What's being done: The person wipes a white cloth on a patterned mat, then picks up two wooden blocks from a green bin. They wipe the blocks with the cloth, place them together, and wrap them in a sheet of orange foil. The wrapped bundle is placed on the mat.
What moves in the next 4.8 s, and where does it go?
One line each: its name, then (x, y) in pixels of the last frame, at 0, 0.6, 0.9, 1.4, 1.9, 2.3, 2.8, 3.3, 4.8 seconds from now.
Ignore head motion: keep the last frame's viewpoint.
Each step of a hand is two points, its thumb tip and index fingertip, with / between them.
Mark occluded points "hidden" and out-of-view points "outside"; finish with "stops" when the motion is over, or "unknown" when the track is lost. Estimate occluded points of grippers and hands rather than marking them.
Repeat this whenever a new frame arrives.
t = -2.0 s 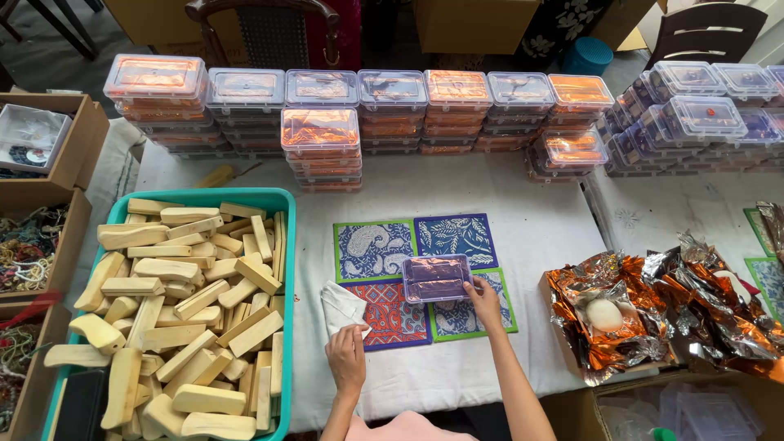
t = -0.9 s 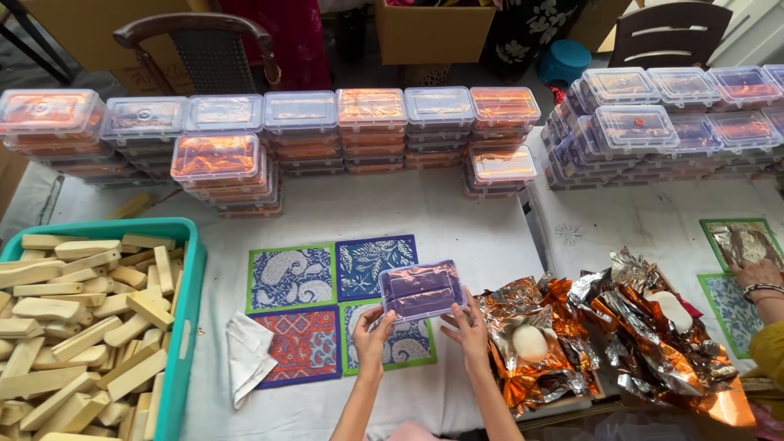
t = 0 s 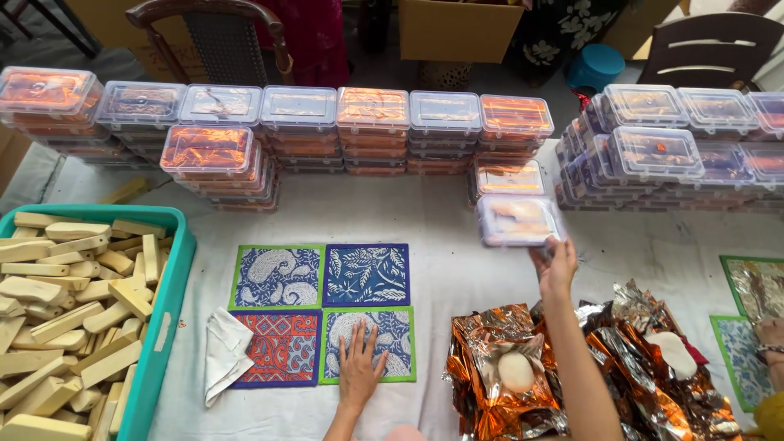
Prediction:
clear plastic box with foil packets: (521, 220) (520, 182) (521, 180) (522, 175) stops
white cloth: (227, 352) (227, 352) (227, 352) (227, 352) (227, 352) (227, 352) (227, 352) (230, 341) (343, 343)
left hand: (386, 351)/(374, 324) (387, 352)/(374, 326) (387, 352)/(375, 326) (388, 352)/(376, 325) (387, 353)/(374, 326) (387, 353)/(375, 325) (374, 356)/(370, 335) (249, 370)/(237, 354) (307, 351)/(285, 322)
right hand: (550, 239)/(556, 231) (548, 198)/(560, 200) (510, 212)/(542, 205) (504, 200)/(542, 196) (501, 193)/(539, 189) (478, 212)/(490, 210) (368, 379)/(361, 354) (316, 407)/(316, 385) (352, 332)/(352, 333)

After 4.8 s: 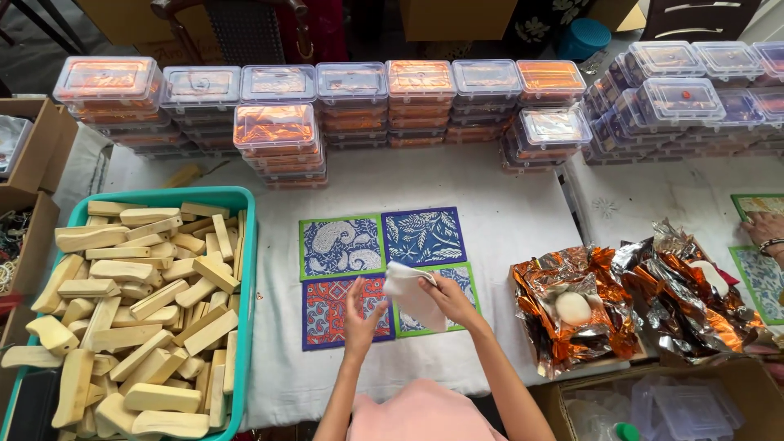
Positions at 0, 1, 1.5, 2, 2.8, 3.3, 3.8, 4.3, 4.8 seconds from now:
white cloth: (414, 294) (402, 288) (401, 288) (406, 279) (449, 286) (443, 291) (431, 313) (418, 284) (407, 287)
pale wooden block: hidden hidden (230, 265) (369, 285) stops
pale wooden block: hidden hidden hidden hidden hidden (334, 279) (424, 292) (441, 304) (414, 300)
left hand: (386, 302)/(360, 279) (264, 315)/(258, 311) (236, 278)/(220, 271) (347, 289)/(344, 287) (228, 306)/(216, 303) (335, 272)/(314, 252) (428, 293)/(414, 281) (449, 328)/(435, 307) (416, 325)/(405, 305)
right hand: (424, 282)/(420, 284) (382, 306)/(391, 276) (381, 306)/(389, 277) (404, 284)/(403, 276) (469, 283)/(455, 273) (461, 282)/(441, 272) (439, 291)/(422, 288) (442, 280)/(427, 280) (422, 282)/(408, 280)

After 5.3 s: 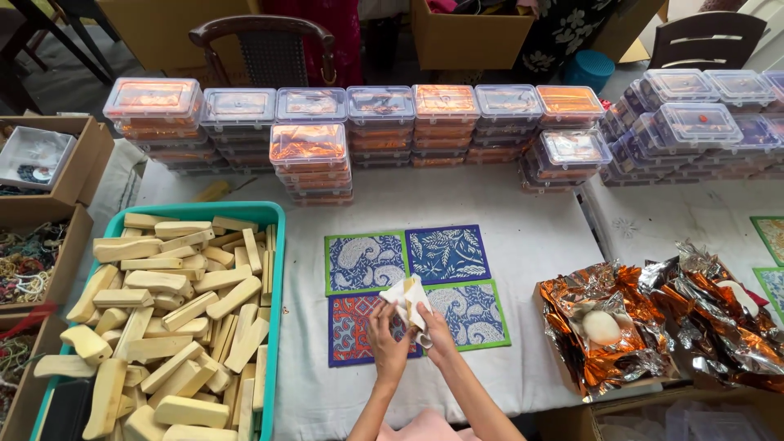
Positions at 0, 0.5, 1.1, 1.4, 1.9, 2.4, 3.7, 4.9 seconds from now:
white cloth: (407, 301) (428, 301) (433, 304) (429, 288) (409, 313) (437, 285) (449, 284) (437, 296)
pale wooden block: (410, 306) (423, 311) (406, 296) (427, 324) (392, 296) (440, 320) (443, 319) (426, 316)
left hand: (417, 329)/(397, 303) (417, 312)/(406, 290) (403, 309)/(390, 299) (430, 331)/(428, 320) (394, 307)/(374, 281) (439, 334)/(430, 304) (434, 331)/(431, 323) (414, 315)/(419, 308)
right hand: (420, 303)/(411, 298) (436, 296)/(429, 293) (443, 293)/(425, 282) (441, 286)/(430, 278) (413, 304)/(406, 303) (453, 285)/(440, 286) (463, 283)/(454, 280) (442, 292)/(438, 294)

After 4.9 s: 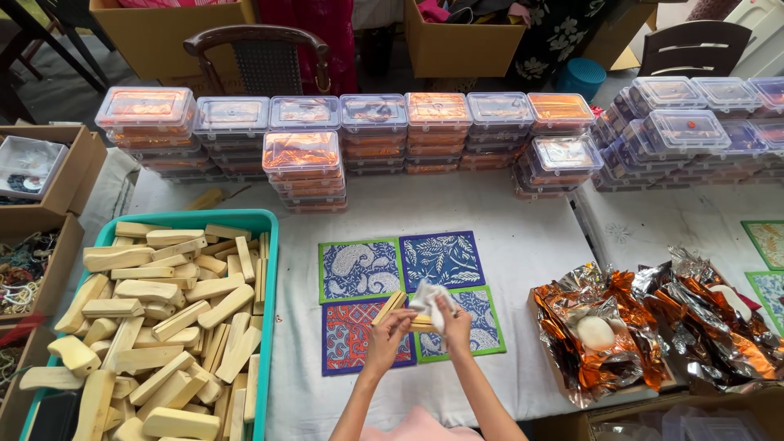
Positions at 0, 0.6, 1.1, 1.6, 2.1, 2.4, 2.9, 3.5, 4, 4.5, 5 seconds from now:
white cloth: (432, 301) (424, 302) (418, 317) (433, 296) (413, 314) (411, 323) (432, 309) (432, 301) (402, 325) (431, 297) (471, 302)
pale wooden block: (421, 322) (423, 332) (405, 298) (430, 319) (405, 307) (396, 303) (416, 319) (426, 320) (405, 301) (413, 301) (413, 301)
left hand: (410, 321)/(414, 314) (429, 336)/(401, 299) (412, 320)/(388, 290) (425, 325)/(426, 315) (424, 338)/(396, 305) (413, 327)/(383, 295) (415, 327)/(404, 315) (433, 346)/(413, 315) (414, 335)/(383, 307) (385, 322)/(371, 310) (387, 317)/(388, 300)
right hand: (438, 298)/(433, 300) (432, 305)/(426, 304) (425, 309)/(417, 309) (453, 296)/(444, 298) (424, 311)/(408, 306) (421, 312)/(413, 314) (455, 303)/(438, 304) (453, 302)/(431, 299) (421, 318)/(408, 316) (424, 321)/(425, 295) (501, 301)/(483, 288)

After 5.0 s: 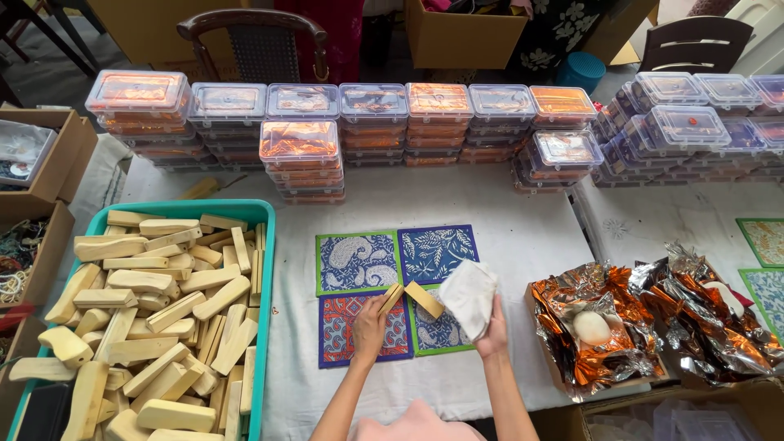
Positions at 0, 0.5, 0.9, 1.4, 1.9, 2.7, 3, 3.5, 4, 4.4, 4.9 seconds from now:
white cloth: (468, 296) (421, 292) (425, 289) (418, 312) (436, 294) (404, 313) (419, 309) (416, 294) (418, 311) (438, 287) (424, 290)
pale wooden block: (388, 301) (420, 321) (424, 320) (411, 290) (438, 321) (397, 292) (405, 302) (426, 312) (406, 310) (429, 316) (438, 324)
left hand: (384, 310)/(385, 294) (429, 328)/(423, 314) (429, 329)/(410, 297) (405, 303)/(387, 281) (423, 326)/(426, 318) (411, 324)/(388, 291) (409, 314)/(389, 287) (440, 338)/(417, 298) (408, 316)/(390, 289) (418, 321)/(411, 314) (438, 339)/(413, 299)
right hand: (498, 296)/(480, 282) (438, 295)/(436, 284) (442, 289)/(430, 283) (426, 301)/(417, 297) (455, 288)/(443, 287) (416, 309)/(406, 303) (427, 305)/(421, 301) (438, 301)/(426, 296) (427, 305)/(416, 303) (459, 288)/(447, 284) (447, 295)/(429, 293)

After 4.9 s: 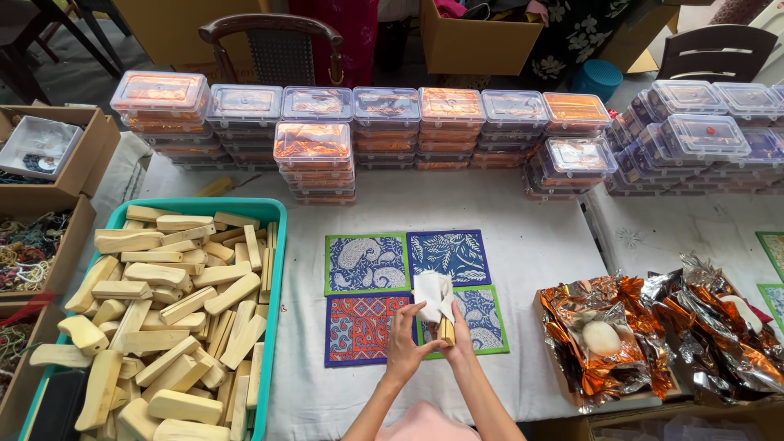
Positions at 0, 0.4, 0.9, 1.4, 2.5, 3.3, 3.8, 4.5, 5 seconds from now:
white cloth: (432, 294) (424, 297) (426, 322) (405, 315) (303, 313) stops
pale wooden block: (446, 328) (433, 309) (411, 294) (398, 287) (407, 297) (403, 302) (409, 306) (413, 307) (423, 309)
left hand: (446, 344)/(422, 302) (430, 336)/(420, 304) (411, 318)/(407, 301) (410, 315)/(407, 310) (416, 316)/(402, 289) (409, 317)/(395, 298) (414, 321)/(403, 298) (419, 322)/(407, 296) (412, 318)/(418, 299)
right hand: (456, 300)/(438, 297) (444, 307)/(432, 304) (432, 321)/(432, 313) (418, 320)/(412, 305) (432, 325)/(436, 307) (439, 322)/(445, 304) (423, 321)/(426, 303) (424, 327)/(421, 307) (427, 324)/(424, 315)

